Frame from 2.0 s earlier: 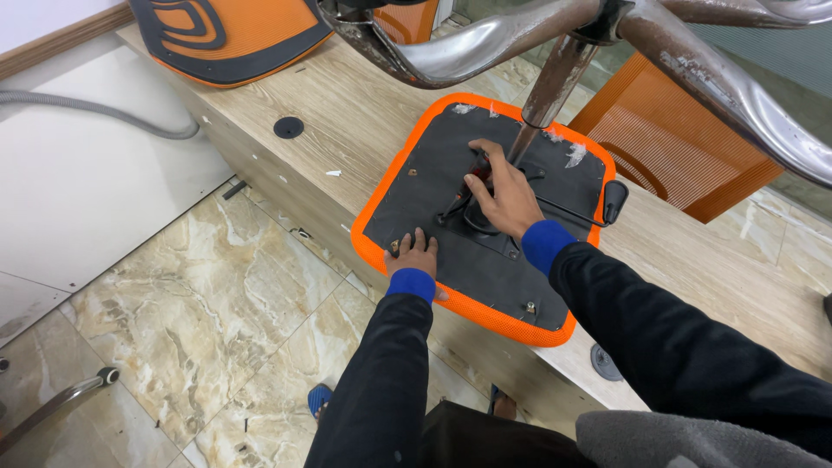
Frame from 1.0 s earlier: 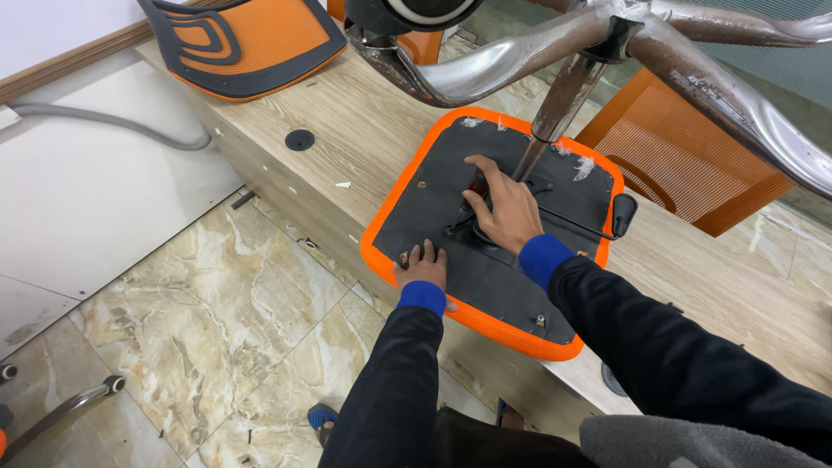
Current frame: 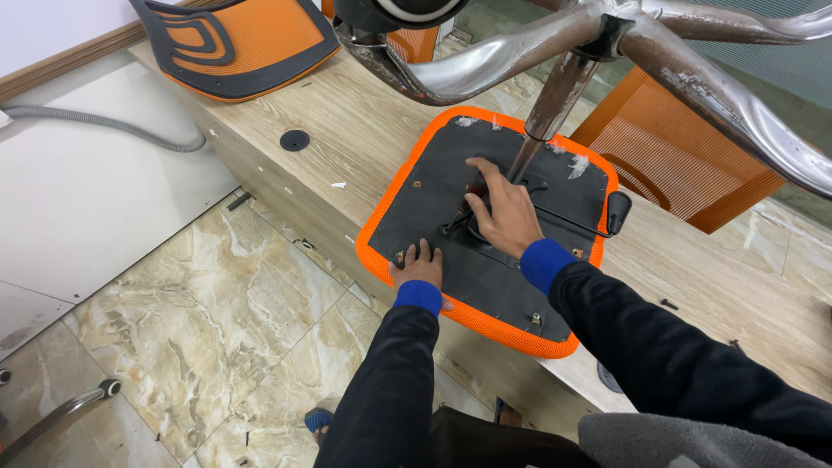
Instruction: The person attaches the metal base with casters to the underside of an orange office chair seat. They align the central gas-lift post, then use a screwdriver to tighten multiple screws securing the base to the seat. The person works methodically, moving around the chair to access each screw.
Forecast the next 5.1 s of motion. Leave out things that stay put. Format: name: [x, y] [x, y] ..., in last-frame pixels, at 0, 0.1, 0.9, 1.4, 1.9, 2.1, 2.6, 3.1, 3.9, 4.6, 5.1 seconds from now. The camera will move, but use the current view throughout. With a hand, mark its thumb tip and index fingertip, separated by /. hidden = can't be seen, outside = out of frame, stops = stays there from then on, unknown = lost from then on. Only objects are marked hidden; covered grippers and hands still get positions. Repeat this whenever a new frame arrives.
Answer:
right hand: [471, 197]/[474, 160] [471, 196]/[478, 161] [474, 202]/[481, 164] [472, 206]/[473, 164] [472, 198]/[479, 161] [473, 198]/[480, 157] [478, 201]/[488, 164] [485, 205]/[495, 166] [463, 200]/[469, 158] [467, 196]/[476, 154] [473, 210]/[479, 170]

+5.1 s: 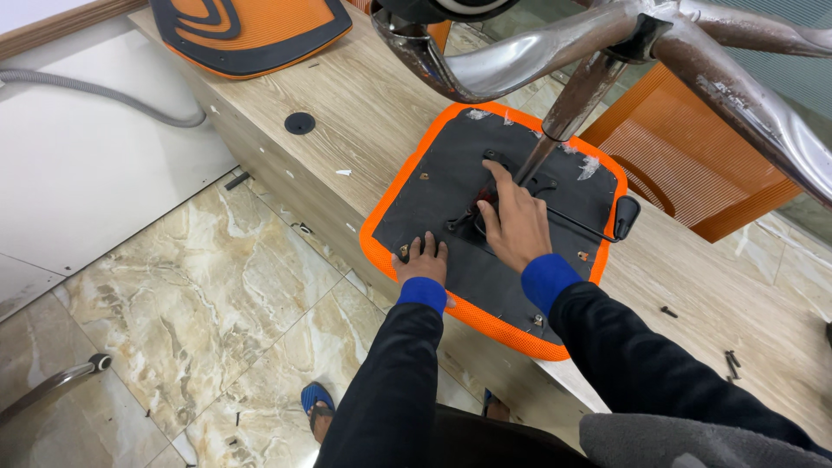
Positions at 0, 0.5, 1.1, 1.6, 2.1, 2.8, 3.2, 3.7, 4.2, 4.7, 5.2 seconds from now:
right hand: [484, 204]/[493, 163] [482, 195]/[490, 159] [475, 193]/[483, 154] [485, 195]/[495, 157] [488, 191]/[498, 148] [478, 189]/[486, 151] [476, 183]/[483, 146] [475, 189]/[478, 156] [484, 191]/[494, 162] [489, 193]/[494, 159] [483, 187]/[491, 159]

